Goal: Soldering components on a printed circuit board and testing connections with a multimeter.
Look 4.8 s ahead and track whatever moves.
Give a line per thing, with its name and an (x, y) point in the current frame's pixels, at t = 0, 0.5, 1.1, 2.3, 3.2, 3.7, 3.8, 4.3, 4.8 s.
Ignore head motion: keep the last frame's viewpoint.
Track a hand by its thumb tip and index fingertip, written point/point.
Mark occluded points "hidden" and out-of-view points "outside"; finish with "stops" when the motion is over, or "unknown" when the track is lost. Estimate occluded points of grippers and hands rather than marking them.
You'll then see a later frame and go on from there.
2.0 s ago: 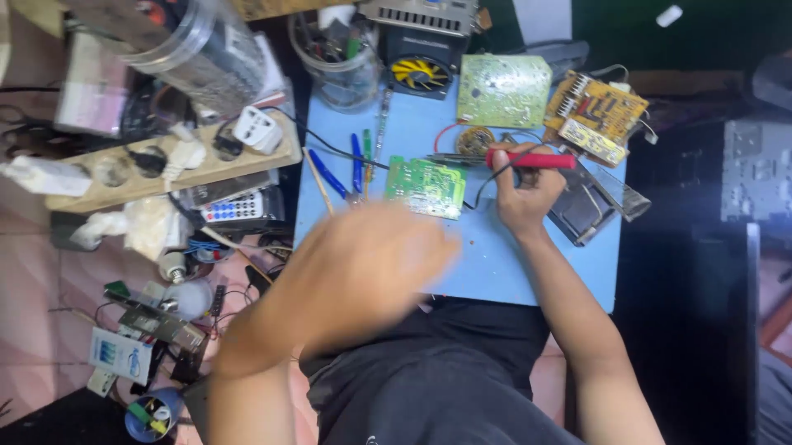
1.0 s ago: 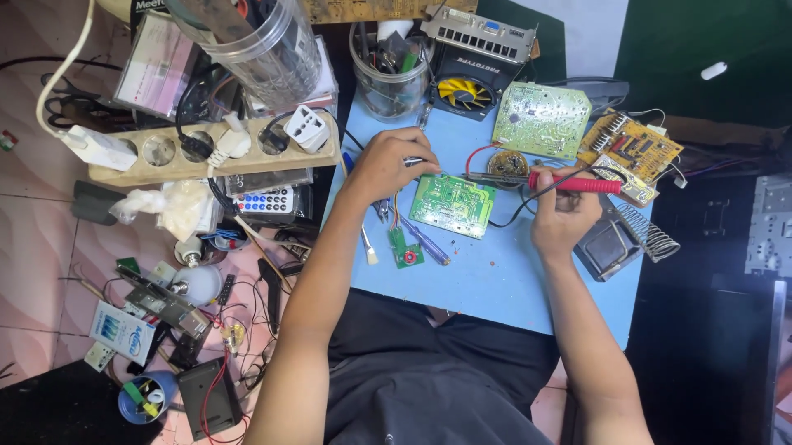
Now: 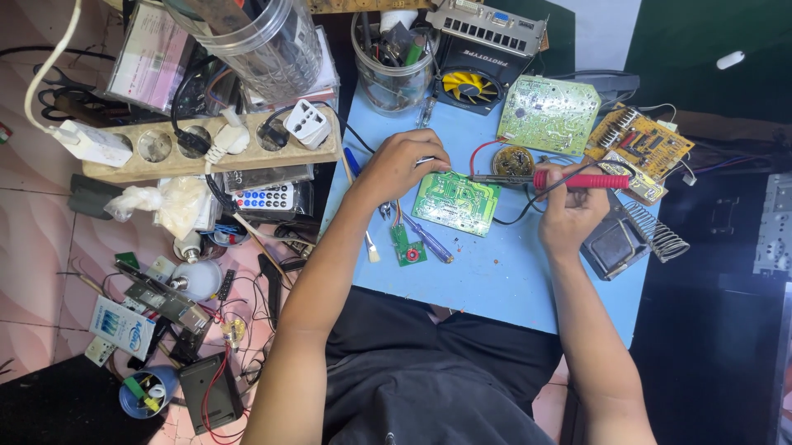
coil of solder wire: (424, 161) (426, 161) (425, 162) (425, 163) (425, 162) (427, 163) (427, 163) (433, 162) (441, 159)
left hand: (447, 163)/(447, 168) (448, 164)/(449, 168) (448, 164)/(448, 167) (449, 167)/(448, 171) (449, 165)/(448, 170) (450, 163)/(449, 168) (450, 163)/(449, 168) (457, 158)/(453, 166) (463, 160)/(460, 166)
right hand: (554, 167)/(556, 171) (550, 169)/(551, 171) (548, 170)/(550, 173) (548, 167)/(550, 170) (552, 168)/(552, 173) (551, 169)/(551, 173) (549, 170)/(549, 173) (543, 173)/(545, 178) (539, 174)/(541, 180)

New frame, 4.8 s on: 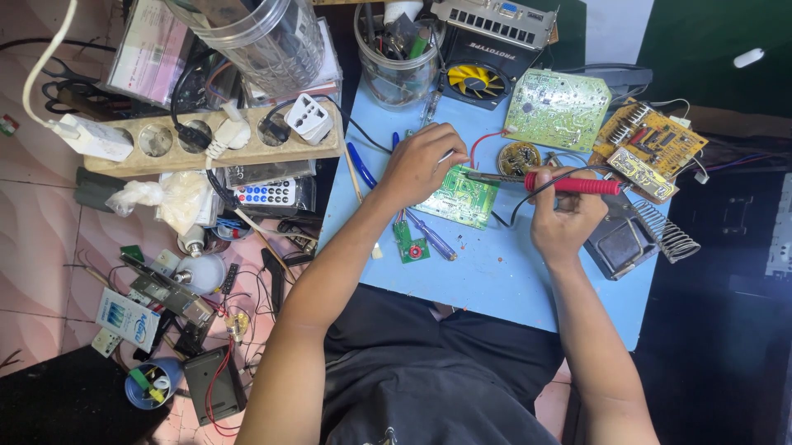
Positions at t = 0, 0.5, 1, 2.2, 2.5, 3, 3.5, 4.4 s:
coil of solder wire: (444, 156) (444, 157) (428, 154) (438, 166) (425, 153) stops
left hand: (467, 157)/(463, 162) (470, 157)/(466, 160) (450, 152)/(451, 153) (468, 163)/(467, 168) (457, 145)/(456, 149) (450, 142)/(449, 145) stops

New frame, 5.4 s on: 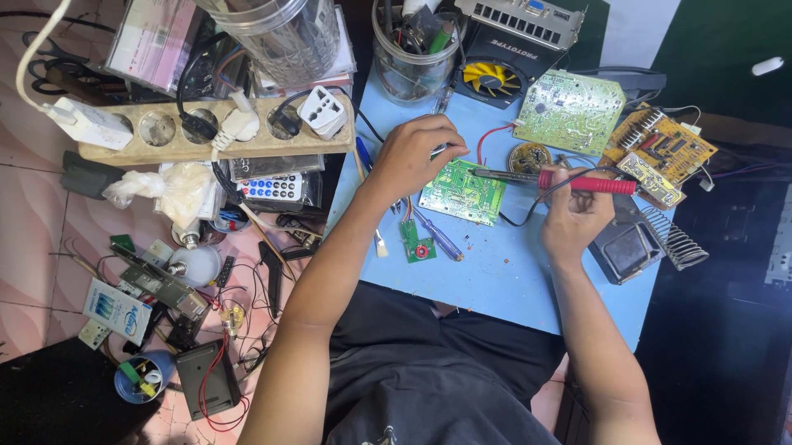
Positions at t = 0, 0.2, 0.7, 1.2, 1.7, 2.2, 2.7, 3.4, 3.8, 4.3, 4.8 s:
red-handled soldering iron: (556, 180) (555, 180) (555, 180) (555, 181) (556, 181) (556, 181) (567, 180) (579, 177) (584, 180) stops
coil of solder wire: (438, 151) (438, 151) (438, 151) (437, 151) (438, 151) (437, 152) (438, 146) (428, 137) stops
left hand: (463, 147)/(464, 150) (463, 147)/(464, 150) (463, 147)/(464, 152) (463, 147)/(464, 152) (463, 147)/(464, 152) (464, 147)/(464, 152) (468, 141)/(469, 144) (449, 129)/(441, 135) (445, 141)/(444, 136) (438, 135)/(433, 139) (440, 130)/(439, 136)
right hand: (563, 169)/(562, 172) (563, 168)/(562, 171) (561, 169)/(562, 174) (561, 170)/(562, 173) (564, 169)/(565, 173) (564, 169)/(565, 172) (573, 167)/(574, 174) (585, 168)/(587, 170) (592, 167)/(591, 176) (603, 166)/(594, 182) (600, 164)/(593, 177)

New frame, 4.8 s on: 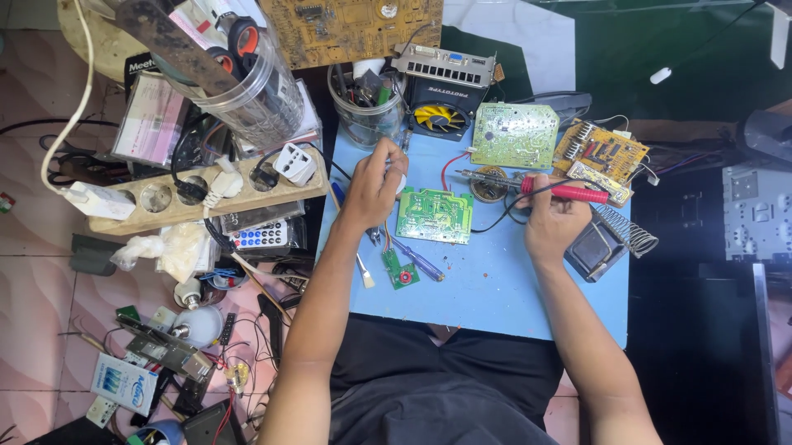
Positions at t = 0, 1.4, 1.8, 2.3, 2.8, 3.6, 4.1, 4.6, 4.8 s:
red-handled soldering iron: (535, 187) (526, 192) stops
coil of solder wire: (389, 171) (386, 167) (383, 167) (377, 167) (374, 167) (372, 166) stops
left hand: (397, 164)/(397, 170) (402, 155)/(406, 162) (401, 151)/(406, 159) (394, 144)/(400, 155) (391, 144)/(397, 155) (387, 144)/(396, 155) stops
right hand: (541, 174)/(539, 185) (520, 183)/(532, 188) stops

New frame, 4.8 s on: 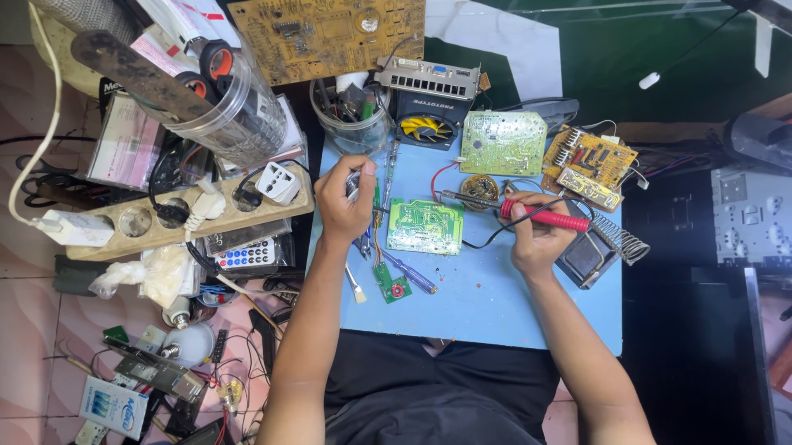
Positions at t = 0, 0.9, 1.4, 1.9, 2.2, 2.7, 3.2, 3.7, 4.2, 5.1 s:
red-handled soldering iron: (515, 210) (521, 200) (513, 197) (515, 198) (537, 200) (542, 193) stops
coil of solder wire: (351, 185) (391, 203) (394, 201) (388, 197) stops
left hand: (366, 162)/(376, 171) (418, 197)/(421, 202) (418, 192)/(425, 192) (410, 189)/(417, 189) (409, 187)/(415, 187) stops
right hand: (510, 202)/(520, 202) (530, 188)/(533, 188) (518, 189)/(519, 185) (506, 195)/(518, 192) (529, 194)/(537, 193) (539, 185)/(547, 185) stops

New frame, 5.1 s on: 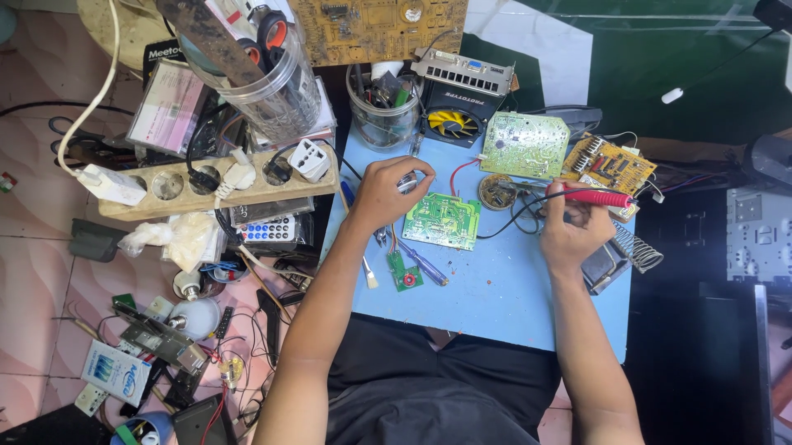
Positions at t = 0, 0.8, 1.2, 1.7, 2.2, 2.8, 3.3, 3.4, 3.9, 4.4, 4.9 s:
red-handled soldering iron: (562, 193) (571, 196) (566, 201) (540, 195) (530, 204) (538, 208) (530, 206) (526, 205) stops
coil of solder wire: (407, 183) (405, 182) (400, 177) (411, 189) (420, 195) (411, 191) (417, 189) (417, 191) (426, 192) stops
left hand: (428, 177)/(435, 177) (427, 174)/(434, 174) (422, 166)/(429, 166) (434, 187)/(438, 188) (441, 195)/(443, 193) (434, 194)/(435, 192) (436, 190)/(435, 188) (439, 192)/(438, 190) stops
right hand: (558, 185)/(566, 187) (567, 188)/(576, 190) (561, 193)/(570, 194) (545, 186)/(549, 185) (526, 194)/(537, 197) (538, 190)/(547, 203) (525, 192)/(535, 198) (523, 194)/(532, 198) stops

